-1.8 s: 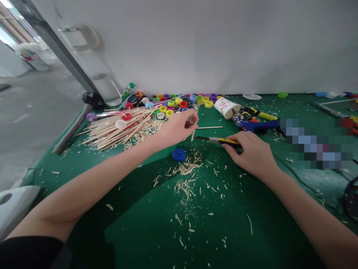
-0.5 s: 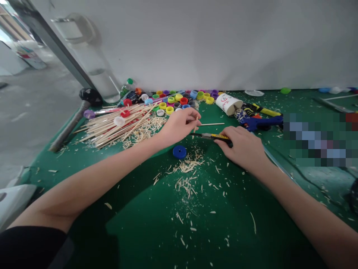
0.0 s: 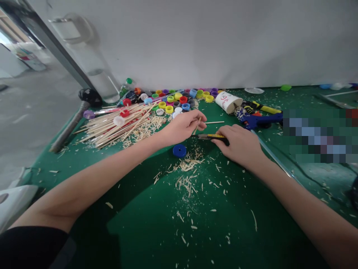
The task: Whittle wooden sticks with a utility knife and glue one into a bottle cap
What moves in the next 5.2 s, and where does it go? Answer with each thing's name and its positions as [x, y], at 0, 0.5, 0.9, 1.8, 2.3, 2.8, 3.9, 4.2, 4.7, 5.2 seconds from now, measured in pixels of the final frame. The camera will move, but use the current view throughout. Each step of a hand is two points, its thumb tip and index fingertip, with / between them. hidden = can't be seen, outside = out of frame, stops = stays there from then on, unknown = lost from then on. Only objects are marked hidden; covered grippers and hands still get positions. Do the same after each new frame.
left hand: [199, 121]/[204, 123] [204, 125]/[196, 125] [202, 122]/[194, 125] [203, 125]/[192, 126] [203, 124]/[201, 129] [202, 124]/[204, 130] [202, 124]/[200, 133] [202, 124]/[204, 134] [203, 126]/[201, 134] [201, 125]/[190, 130]

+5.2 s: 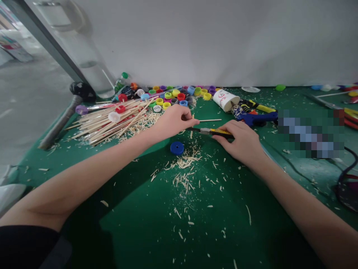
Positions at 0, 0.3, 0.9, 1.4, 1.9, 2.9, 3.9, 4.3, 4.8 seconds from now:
yellow and black utility knife: [215, 132] [213, 133] [210, 136] [214, 133] [209, 136] [214, 133] [216, 134] [217, 133] [211, 134]
left hand: [199, 122]/[188, 127] [198, 122]/[193, 131] [199, 123]/[192, 130] [198, 124]/[187, 130] [198, 126]/[195, 135] [199, 126]/[188, 131] [198, 125]/[188, 129] [198, 123]/[187, 130] [196, 125]/[193, 134]
right hand: [214, 136]/[218, 135] [211, 136]/[217, 135] [208, 139]/[212, 137] [214, 135]/[218, 135] [207, 140]/[213, 138] [213, 136]/[219, 137] [215, 137]/[220, 136] [216, 136]/[219, 136] [209, 138]/[211, 136]

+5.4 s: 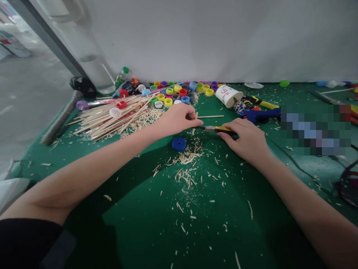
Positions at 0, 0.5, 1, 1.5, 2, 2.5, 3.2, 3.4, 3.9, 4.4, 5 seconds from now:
yellow and black utility knife: [219, 129] [214, 131] [212, 133] [216, 129] [212, 130] [209, 132] [215, 129] [213, 130] [211, 133] [216, 129] [209, 133]
left hand: [201, 123]/[191, 126] [204, 123]/[193, 129] [202, 122]/[196, 129] [202, 121]/[192, 127] [200, 120]/[198, 129] [200, 120]/[203, 128] [201, 119]/[193, 129] [200, 120]/[198, 130] [202, 121]/[195, 130] [201, 121]/[189, 127] [202, 122]/[198, 132]
right hand: [218, 133]/[220, 131] [212, 134]/[216, 132] [211, 135]/[214, 133] [216, 132]/[218, 130] [211, 133]/[213, 131] [208, 136]/[210, 132] [215, 132]/[217, 130] [213, 133]/[215, 131] [211, 136]/[212, 132] [216, 133]/[217, 129] [210, 136]/[211, 133]

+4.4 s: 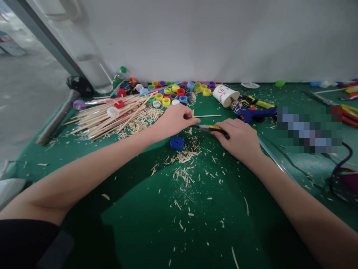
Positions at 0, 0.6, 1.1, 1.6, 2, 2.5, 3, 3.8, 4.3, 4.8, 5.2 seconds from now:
yellow and black utility knife: [213, 128] [207, 132] [211, 129] [208, 129] [206, 132] [211, 129] [209, 129] [208, 132] stops
left hand: [199, 120]/[187, 126] [199, 121]/[196, 131] [200, 122]/[188, 127] [199, 121]/[187, 129] [198, 121]/[192, 131] [198, 120]/[185, 126] [200, 121]/[190, 127] stops
right hand: [213, 132]/[214, 129] [208, 135]/[209, 132] [211, 133]/[213, 130] [208, 133]/[210, 131] [207, 136]/[209, 132] [212, 132]/[213, 130] [209, 133]/[211, 131] [208, 136]/[210, 131] [205, 136]/[209, 130] [201, 138]/[209, 129] [204, 134]/[209, 131]

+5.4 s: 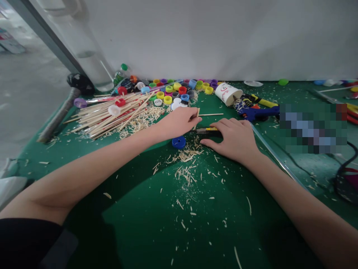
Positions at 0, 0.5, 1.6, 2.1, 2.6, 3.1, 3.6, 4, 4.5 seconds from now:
left hand: [200, 119]/[191, 124] [200, 118]/[191, 123] [200, 119]/[192, 125] [201, 119]/[192, 125] [201, 120]/[192, 126] [201, 120]/[192, 127] [197, 118]/[200, 116] stops
right hand: [202, 139]/[211, 129] [202, 136]/[212, 131] [203, 131]/[205, 132] [202, 135]/[206, 132] [205, 131]/[207, 133] [205, 131]/[208, 132] [207, 131]/[208, 131] [212, 129]/[212, 128] [213, 129]/[211, 128]

